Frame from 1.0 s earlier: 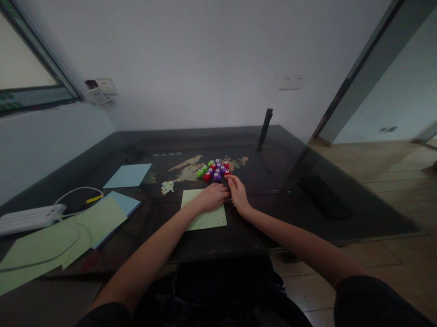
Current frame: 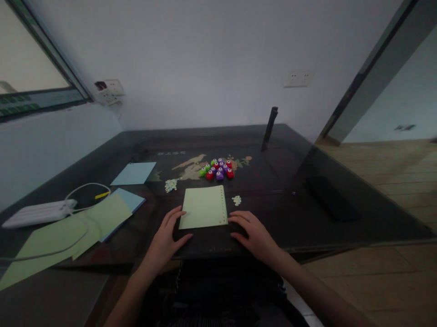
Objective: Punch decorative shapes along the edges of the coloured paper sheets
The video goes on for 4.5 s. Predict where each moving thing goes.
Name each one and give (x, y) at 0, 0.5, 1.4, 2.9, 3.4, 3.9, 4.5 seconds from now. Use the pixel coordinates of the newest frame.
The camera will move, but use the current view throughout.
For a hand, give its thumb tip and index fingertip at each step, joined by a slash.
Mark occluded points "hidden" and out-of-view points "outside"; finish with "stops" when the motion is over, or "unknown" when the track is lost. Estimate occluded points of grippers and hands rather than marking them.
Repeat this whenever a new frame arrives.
left hand: (187, 232)/(186, 214) (190, 228)/(191, 218) (190, 222)/(193, 216) (231, 252)/(226, 255) (232, 251)/(226, 255) (227, 250)/(223, 253) (228, 245)/(222, 247)
right hand: (234, 233)/(228, 222) (224, 232)/(218, 223) (224, 230)/(218, 220) (233, 241)/(241, 243) (234, 239)/(242, 242) (238, 241)/(244, 245) (237, 244)/(244, 246)

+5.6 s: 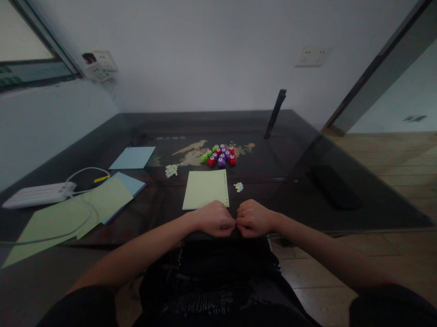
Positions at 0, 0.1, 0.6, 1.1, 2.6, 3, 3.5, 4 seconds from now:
left hand: (230, 228)/(223, 230) (230, 228)/(223, 230) (230, 227)/(223, 229) (230, 227)/(224, 229) (211, 177)/(210, 166) (211, 178)/(211, 170) stops
right hand: (239, 226)/(245, 229) (238, 226)/(244, 229) (238, 226)/(244, 228) (239, 225)/(244, 228) (222, 176)/(222, 169) (222, 176)/(222, 170) (222, 176)/(222, 169) (224, 172)/(224, 172)

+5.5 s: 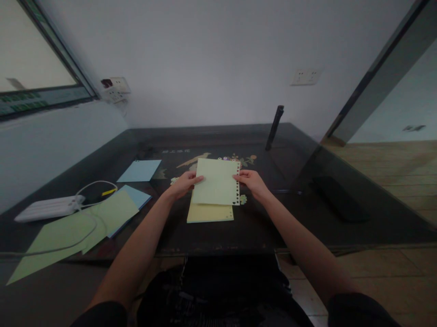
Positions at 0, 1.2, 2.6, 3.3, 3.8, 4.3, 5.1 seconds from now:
light green paper sheet with punched edge: (216, 182) (219, 171) (200, 158) (203, 159) (210, 162) (218, 163) (219, 163)
purple craft punch: (230, 166) (230, 166) (230, 166) (232, 164) (242, 168) (243, 182) (245, 183)
left hand: (205, 179)/(207, 179) (212, 188)/(212, 187) (205, 173)/(206, 173) (207, 175)/(207, 174) (215, 179)/(215, 178) (224, 184)/(223, 187) (224, 184)/(224, 187)
right hand: (232, 177)/(234, 178) (234, 174)/(234, 175) (225, 171)/(227, 169) (231, 168)/(234, 164) (242, 170)/(242, 165) (247, 182)/(248, 178) (246, 181)/(246, 181)

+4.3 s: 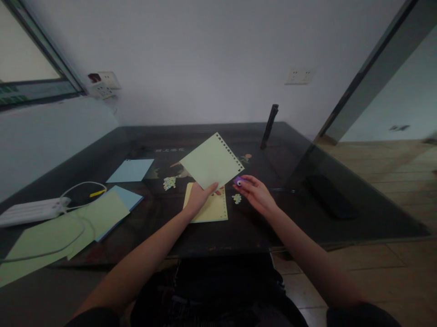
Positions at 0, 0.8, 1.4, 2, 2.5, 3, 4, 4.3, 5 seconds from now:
light green paper sheet with punched edge: (212, 162) (214, 162) (215, 162) (215, 162) (216, 162) (219, 165) (220, 166) stops

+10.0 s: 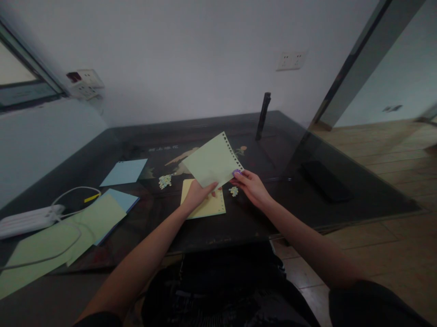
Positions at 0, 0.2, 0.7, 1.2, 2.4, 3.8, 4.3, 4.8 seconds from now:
purple craft punch: (236, 174) (237, 173) (236, 173) (237, 173) (235, 173) (239, 184) (238, 177) (238, 174)
right hand: (234, 174)/(234, 174) (234, 174)/(234, 174) (235, 173)/(235, 173) (236, 172)/(235, 173) (235, 173)/(233, 172) (237, 175)/(234, 181) (234, 181)/(232, 179) (240, 167)/(233, 179)

